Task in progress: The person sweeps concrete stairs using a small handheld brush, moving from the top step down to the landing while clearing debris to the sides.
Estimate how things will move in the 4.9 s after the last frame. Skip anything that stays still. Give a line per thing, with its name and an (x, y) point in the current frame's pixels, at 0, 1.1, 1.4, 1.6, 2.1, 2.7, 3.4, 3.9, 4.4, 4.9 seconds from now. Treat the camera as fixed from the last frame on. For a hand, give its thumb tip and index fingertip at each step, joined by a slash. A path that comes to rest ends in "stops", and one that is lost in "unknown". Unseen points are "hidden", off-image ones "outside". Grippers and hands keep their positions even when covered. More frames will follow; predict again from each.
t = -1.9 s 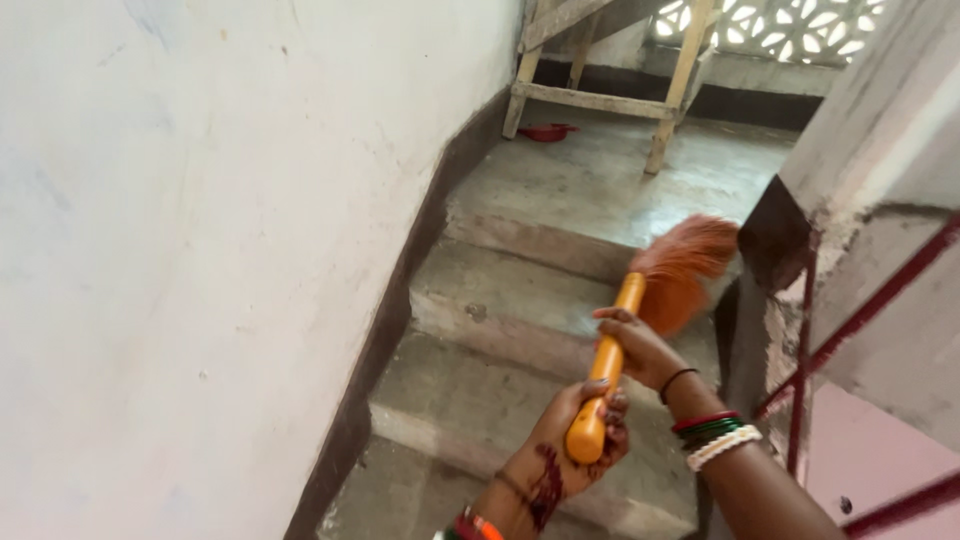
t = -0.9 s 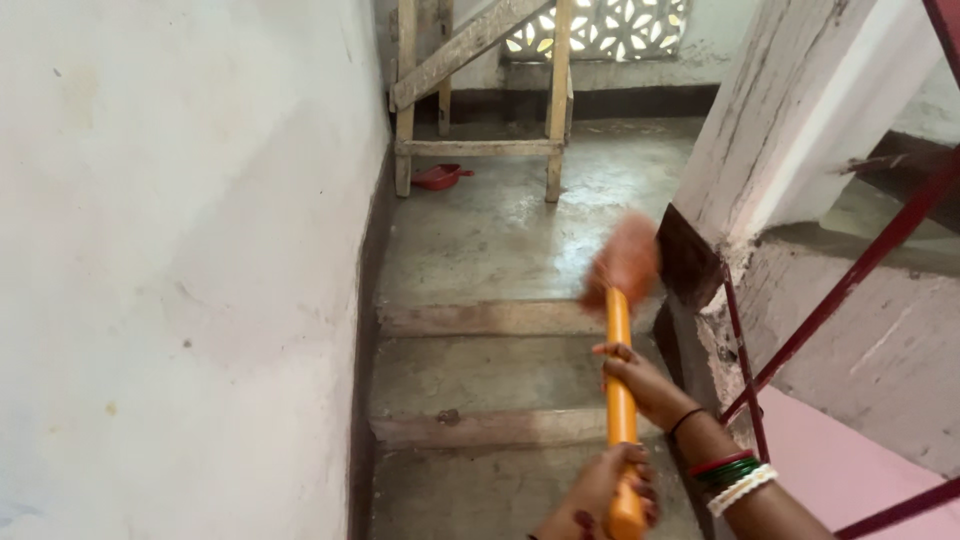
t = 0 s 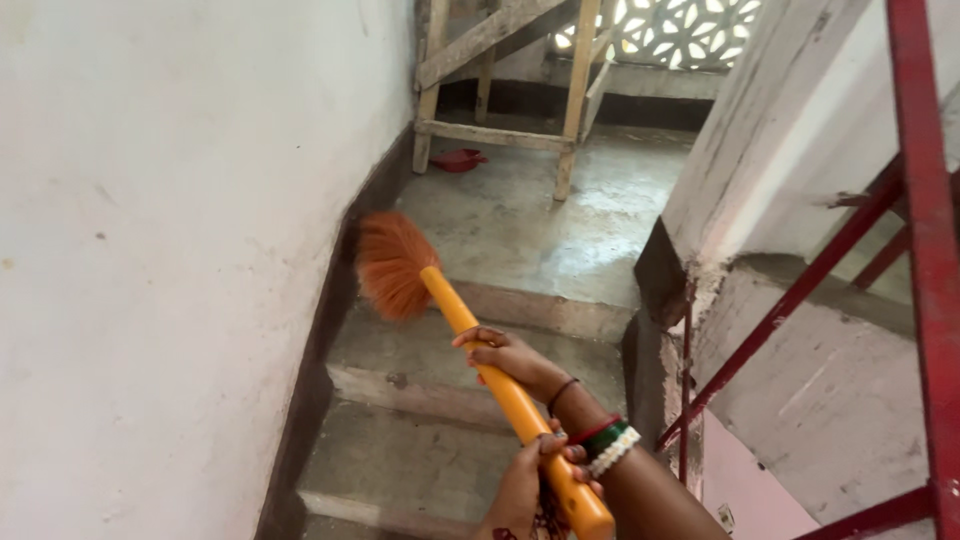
orange broom with yellow handle: (462, 322) (396, 345) (474, 315) (509, 338) (435, 383) (511, 376) (403, 389) (495, 409) (406, 398) (525, 400)
left hand: (558, 433)/(558, 422) (428, 406)/(441, 418) (498, 380)/(503, 398) (490, 385)/(494, 398) (420, 461)/(429, 474) (490, 451)/(485, 470) (437, 491)/(435, 510) (485, 496)/(481, 514) (425, 486)/(426, 497) (527, 505)/(524, 512)
right hand: (471, 360)/(456, 350) (403, 371)/(391, 355) (475, 335)/(475, 313) (498, 348)/(506, 338) (423, 405)/(446, 380) (505, 387)/(511, 385) (403, 405)/(426, 380) (483, 426)/(486, 430) (399, 422)/(407, 422) (514, 417)/(521, 415)

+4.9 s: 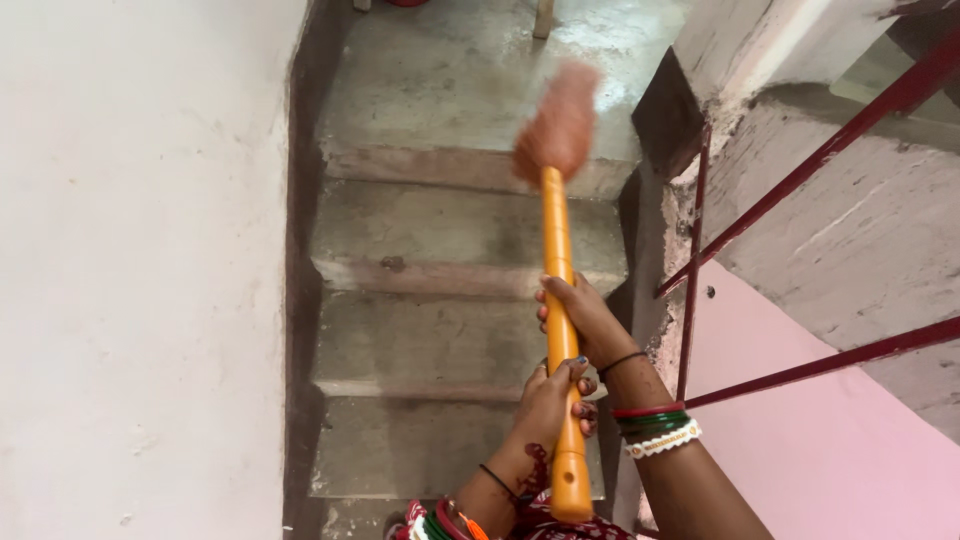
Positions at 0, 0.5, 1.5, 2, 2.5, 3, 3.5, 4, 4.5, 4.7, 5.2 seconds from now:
orange broom with yellow handle: (558, 262) (523, 278) (560, 256) (463, 206) (479, 159) (378, 76) (522, 138) (524, 83) (597, 112) (535, 86) outside
left hand: (578, 362)/(573, 367) (541, 367)/(546, 382) (570, 348)/(578, 366) (528, 275)/(534, 295) (464, 234)/(462, 249) (436, 129)/(437, 132) (493, 186)/(487, 200) (581, 137)/(573, 149) (578, 167)/(581, 177) (514, 128)/(523, 137) (481, 36)/(492, 51)
right hand: (546, 281)/(548, 278) (508, 300)/(510, 301) (538, 283)/(540, 284) (450, 227)/(445, 223) (463, 187)/(473, 184) (377, 104)/(392, 99) (498, 165)/(525, 167) (511, 110)/(517, 90) (567, 146)/(583, 136) (511, 123)/(523, 111) (424, 10)/(416, 11)

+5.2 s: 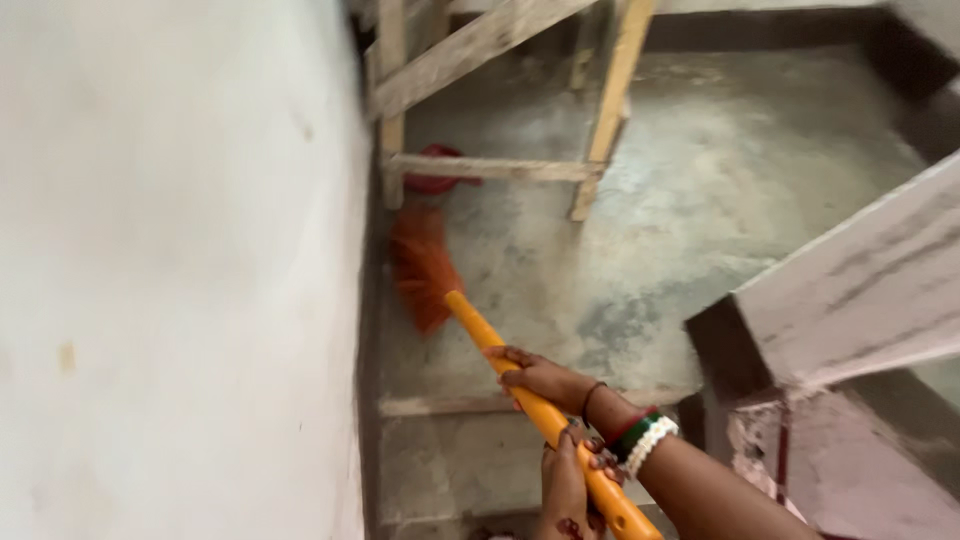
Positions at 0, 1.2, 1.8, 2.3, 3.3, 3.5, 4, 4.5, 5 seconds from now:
orange broom with yellow handle: (492, 347) (594, 310) (644, 284) (705, 233) (734, 181) (776, 206) (709, 187) (725, 113) (813, 197)
left hand: (568, 424)/(582, 443) (695, 419)/(708, 445) (632, 347)/(634, 356) (728, 350)/(720, 349) (771, 272)/(769, 283) (748, 266)/(744, 278) (705, 228)/(713, 237) (739, 167)/(732, 180) (778, 194)/(780, 202)
right hand: (504, 383)/(487, 354) (601, 342)/(580, 332) (612, 307)/(607, 298) (694, 262)/(684, 253) (725, 206)/(710, 194) (746, 222)/(761, 226) (673, 222)/(690, 219) (713, 115)/(724, 117) (771, 217)/(764, 224)

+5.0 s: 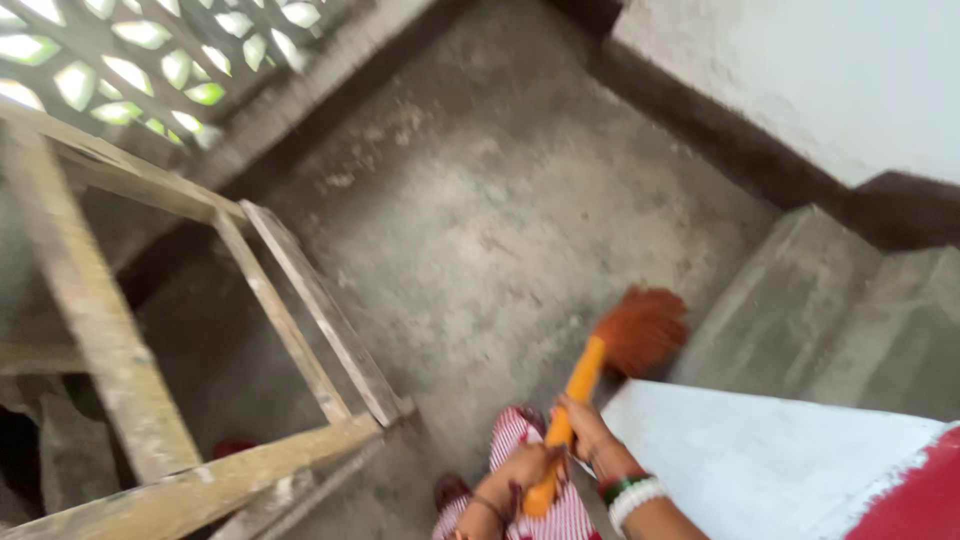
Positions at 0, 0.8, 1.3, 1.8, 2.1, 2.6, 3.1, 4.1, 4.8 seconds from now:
orange broom with yellow handle: (581, 381) (577, 291) (615, 315) (507, 161) (567, 166) (646, 214) (622, 133) (665, 146) (720, 239)
left hand: (558, 443)/(564, 456) (607, 385)/(602, 391) (592, 358)/(590, 374) (534, 224)/(540, 234) (583, 236)/(581, 249) (628, 245)/(629, 253) (657, 205)/(653, 217) (692, 222)/(685, 222) (686, 271)/(684, 284)
right hand: (560, 403)/(559, 407) (567, 327)/(568, 318) (585, 330)/(582, 338) (501, 206)/(509, 195) (547, 209)/(565, 198) (616, 232)/(621, 245) (611, 180)/(623, 171) (647, 192)/(661, 181) (671, 256)/(676, 272)

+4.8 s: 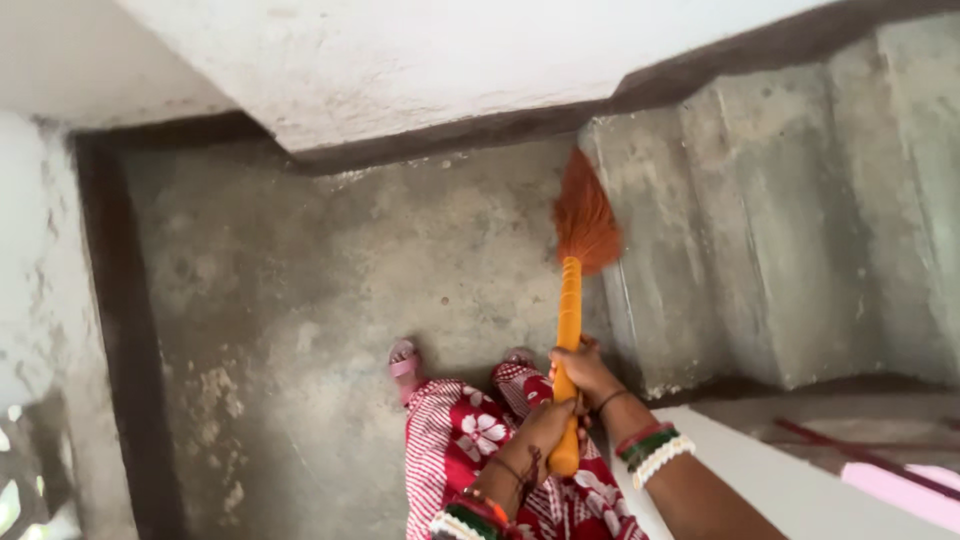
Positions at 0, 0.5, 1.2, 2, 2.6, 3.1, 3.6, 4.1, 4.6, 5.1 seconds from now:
orange broom with yellow handle: (570, 307) (437, 272) (501, 354) (467, 389) (433, 408) (458, 268) (463, 340) (604, 371) (584, 236) (614, 328)
left hand: (580, 403)/(589, 415) (491, 366)/(494, 382) (466, 457)/(463, 463) (368, 458)/(354, 464) (346, 405)/(328, 408) (400, 329)/(412, 338) (463, 490)/(486, 538) (529, 393)/(519, 415) (555, 329)/(559, 355) (538, 371)/(517, 393)
right hand: (550, 352)/(563, 342) (442, 324)/(457, 287) (468, 394)/(480, 373) (417, 378)/(428, 358) (413, 387)/(421, 379) (418, 296)/(426, 282) (430, 405)/(434, 377) (555, 363)/(572, 353) (548, 274)/(553, 253) (558, 328)/(572, 317)

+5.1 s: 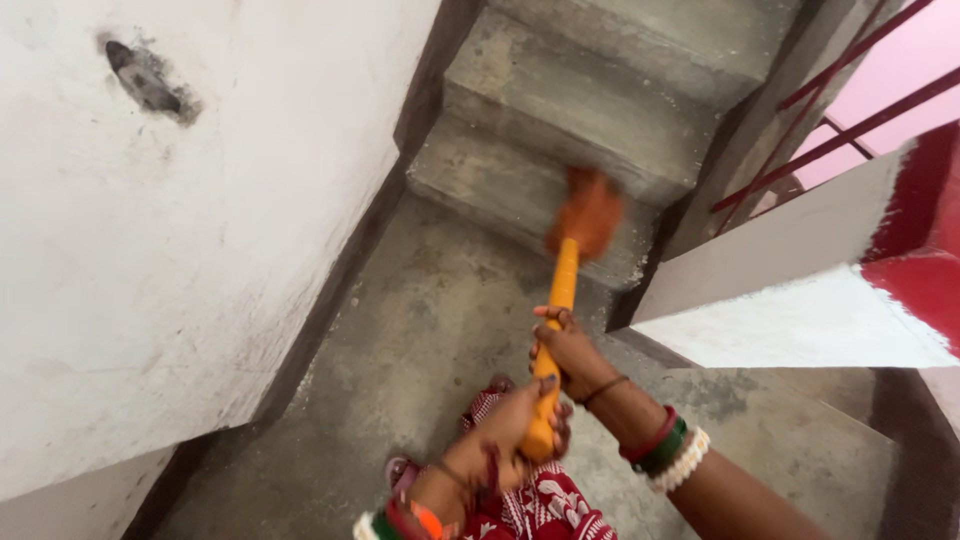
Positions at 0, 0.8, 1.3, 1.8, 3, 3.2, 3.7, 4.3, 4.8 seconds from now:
orange broom with yellow handle: (562, 295) (492, 279) (605, 322) (498, 275) (519, 103) (553, 83) (658, 140) (529, 78) (663, 123)
left hand: (552, 374)/(557, 402) (595, 336)/(616, 343) (609, 416)/(611, 424) (551, 362)/(558, 373) (564, 173)/(566, 185) (632, 157)/(641, 173) (643, 203)/(638, 211) (585, 134)/(589, 152) (646, 193)/(630, 203)
right hand: (536, 331)/(536, 314) (518, 318)/(498, 300) (582, 366)/(578, 347) (503, 327)/(487, 309) (515, 148)/(504, 134) (561, 132)/(546, 112) (620, 175)/(611, 163) (527, 126)/(512, 119) (621, 160)/(625, 141)

